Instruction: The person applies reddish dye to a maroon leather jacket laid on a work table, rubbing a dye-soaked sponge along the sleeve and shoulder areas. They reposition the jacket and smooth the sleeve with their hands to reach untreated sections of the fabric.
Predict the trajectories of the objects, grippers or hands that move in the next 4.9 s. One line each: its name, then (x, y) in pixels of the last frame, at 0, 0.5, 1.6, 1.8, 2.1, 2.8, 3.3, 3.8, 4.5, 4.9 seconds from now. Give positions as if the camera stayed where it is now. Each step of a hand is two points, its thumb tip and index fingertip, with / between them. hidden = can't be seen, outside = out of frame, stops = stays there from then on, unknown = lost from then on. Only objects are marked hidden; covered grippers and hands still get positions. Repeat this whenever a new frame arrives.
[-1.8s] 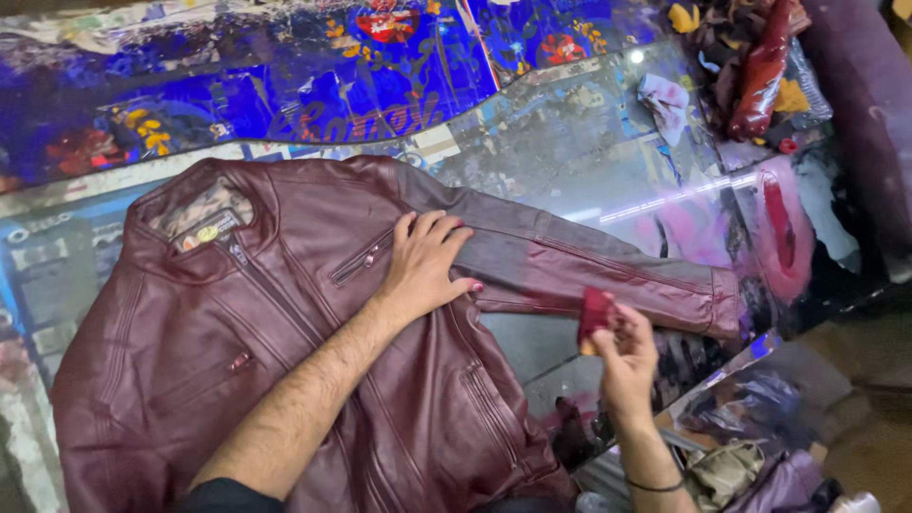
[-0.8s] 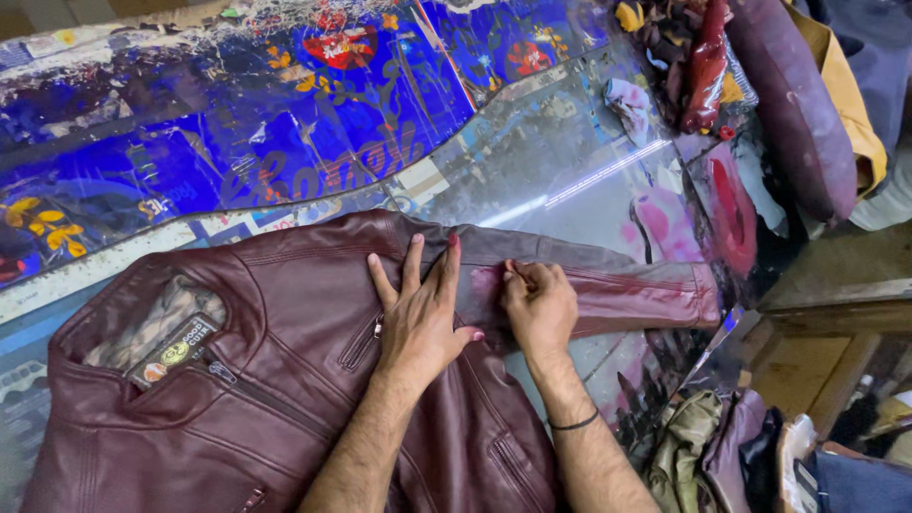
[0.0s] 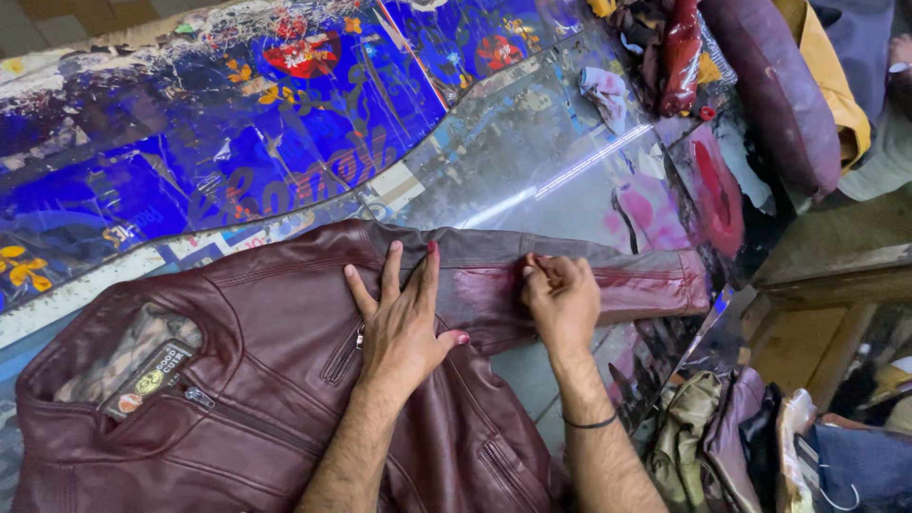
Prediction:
dye-soaked orange sponge: (536, 264) (538, 281) (430, 282) (469, 281) (440, 281) (418, 278) (394, 277) (387, 273) (432, 279) (416, 277)
left hand: (466, 341)/(428, 241) (450, 310)/(431, 242) (417, 323)/(385, 235) (416, 314)/(391, 235) (402, 316)/(366, 233) (394, 325)/(367, 239) (391, 326)/(365, 236) (394, 328)/(359, 236) stops
right hand: (528, 271)/(536, 267) (535, 279)/(544, 276) (440, 286)/(446, 276) (463, 283)/(470, 280) (438, 285)/(445, 280) (417, 279)/(426, 274) (401, 285)/(400, 272) (401, 278)/(404, 270) (435, 285)/(434, 274) (421, 297)/(419, 282)

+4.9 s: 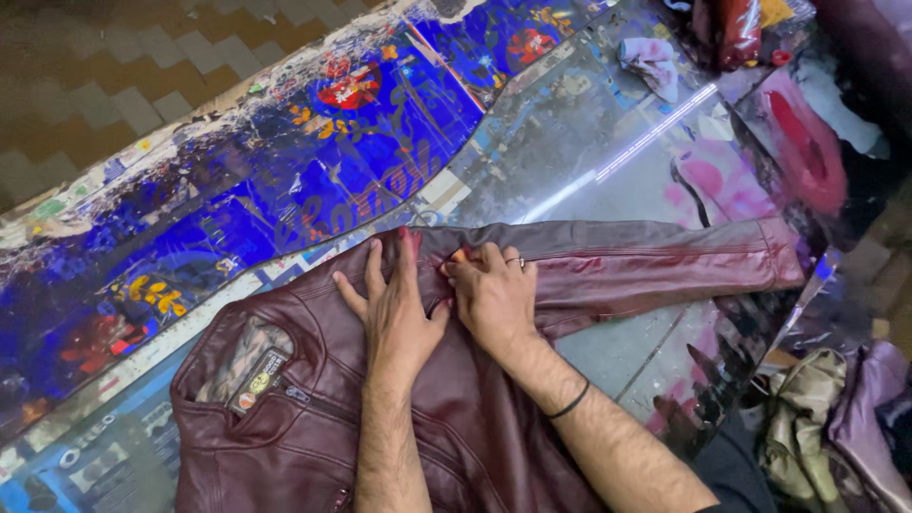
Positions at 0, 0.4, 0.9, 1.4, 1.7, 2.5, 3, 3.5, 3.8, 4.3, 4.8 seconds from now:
dye-soaked orange sponge: (460, 259) (600, 241) (480, 284) (492, 301) (518, 291) (563, 251) (634, 277) (590, 290) (598, 284) (581, 285) (569, 289)
left hand: (450, 305)/(401, 229) (454, 302)/(407, 232) (458, 315)/(410, 235) (457, 316)/(406, 238) (457, 316)/(403, 238) (458, 314)/(444, 247) (576, 381)/(555, 359) (550, 396)/(538, 365) (551, 396)/(538, 373) stops
right hand: (467, 278)/(463, 263) (592, 265)/(591, 250) (498, 291)/(482, 287) (505, 305)/(495, 311) (527, 305)/(516, 304) (573, 265)/(561, 252) (656, 284)/(652, 261) (602, 315)/(599, 298) (600, 307)/(588, 295) (595, 296)/(581, 289) (574, 311)/(573, 300)

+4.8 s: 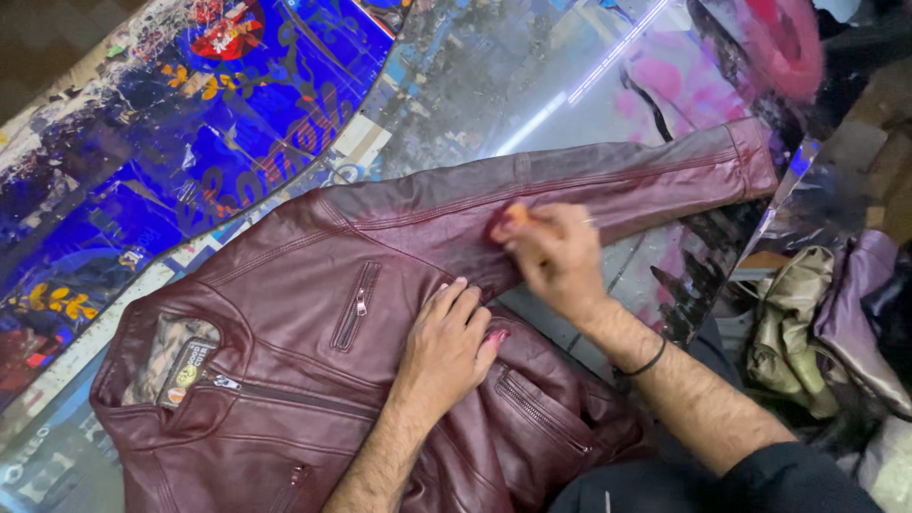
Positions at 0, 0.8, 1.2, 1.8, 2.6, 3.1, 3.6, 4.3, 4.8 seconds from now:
dye-soaked orange sponge: (509, 222) (414, 227) (551, 192) (431, 225) (480, 203) (428, 208) (569, 189) (668, 139) (552, 203)
right hand: (518, 245)/(514, 233) (426, 255)/(412, 242) (539, 196)/(547, 192) (428, 236)/(440, 222) (471, 203)/(487, 198) (431, 214)/(438, 204) (561, 194)/(579, 190) (661, 155)/(664, 135) (563, 221)/(548, 211)

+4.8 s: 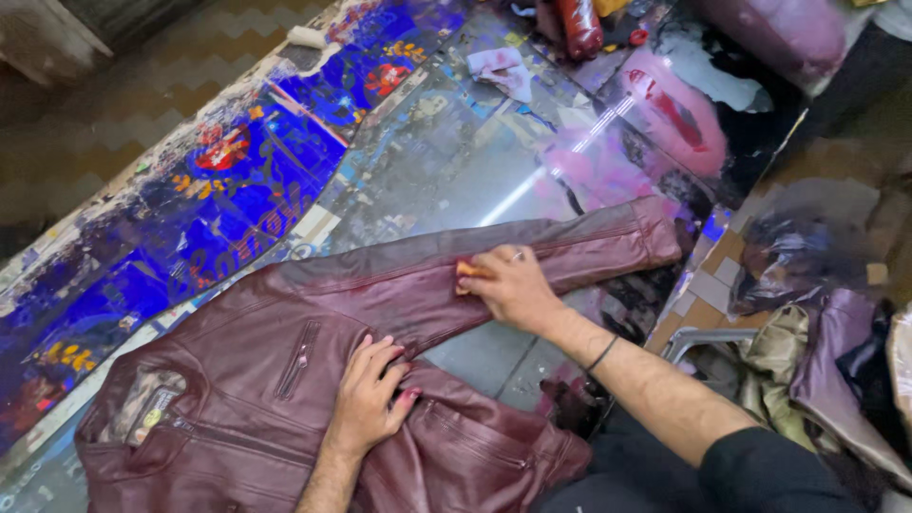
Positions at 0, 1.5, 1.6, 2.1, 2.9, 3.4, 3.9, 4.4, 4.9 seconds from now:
dye-soaked orange sponge: (469, 275) (681, 120) (684, 134) (640, 206) (528, 272) (430, 276) (402, 313) (373, 309) (411, 320)
left hand: (416, 391)/(407, 366) (408, 347)/(387, 343) (409, 345)/(387, 341) (404, 343)/(382, 329) (400, 363)/(397, 343) (407, 362)/(400, 347) (410, 365)/(403, 350) (409, 367)/(402, 352) (404, 369)/(400, 356)
right hand: (481, 290)/(464, 282) (689, 107)/(678, 100) (679, 124)/(671, 116) (665, 204)/(649, 186) (536, 280)/(530, 251) (444, 292)/(424, 291) (421, 307)/(403, 310) (400, 297)/(379, 302) (436, 318)/(415, 318)

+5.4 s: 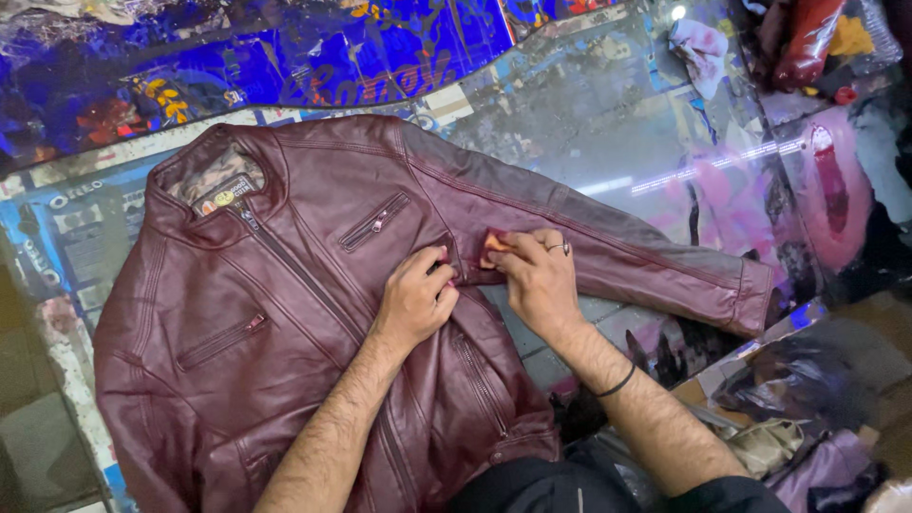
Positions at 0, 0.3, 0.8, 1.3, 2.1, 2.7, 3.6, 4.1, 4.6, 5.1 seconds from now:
dye-soaked orange sponge: (493, 249) (499, 255) (475, 236) (482, 272) (543, 255) (509, 236) (537, 247) (464, 228) (484, 264) (512, 213)
right hand: (509, 275)/(488, 264) (510, 279)/(495, 265) (487, 256)/(468, 250) (495, 285)/(475, 279) (540, 286)/(535, 267) (502, 267)/(490, 250) (534, 264)/(523, 254) (480, 237)/(462, 232) (512, 274)/(496, 266) (512, 244)/(497, 236)

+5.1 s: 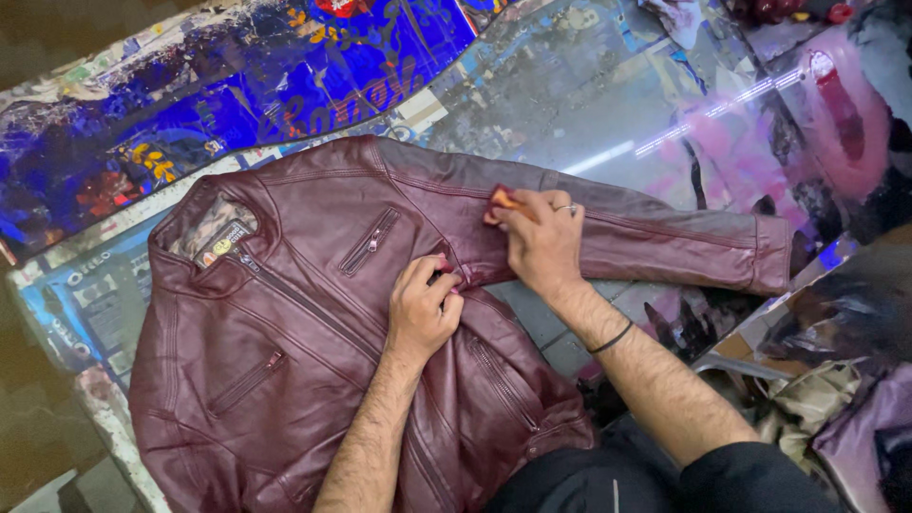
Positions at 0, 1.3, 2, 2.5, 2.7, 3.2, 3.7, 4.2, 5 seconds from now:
maroon leather jacket: (361, 328) (361, 328) (361, 328) (361, 328) (361, 328) (361, 328) (361, 328) (388, 349) (491, 209)
dye-soaked orange sponge: (503, 204) (583, 222) (754, 249) (804, 227) (807, 213) (818, 147) stops
left hand: (451, 292)/(455, 278) (451, 293)/(451, 279) (438, 285)/(437, 268) (443, 277)/(437, 256) (426, 255)/(424, 240) (469, 285)/(442, 253) (453, 270)/(432, 247) (324, 156)/(327, 199) (235, 67)/(245, 86)
right hand: (509, 234)/(493, 229) (567, 242)/(562, 226) (732, 261)/(726, 247) (770, 247)/(771, 232) (784, 228)/(784, 215) (812, 182)/(818, 154) (840, 199)/(848, 176) (725, 238)/(742, 202) (736, 203)/(759, 172)

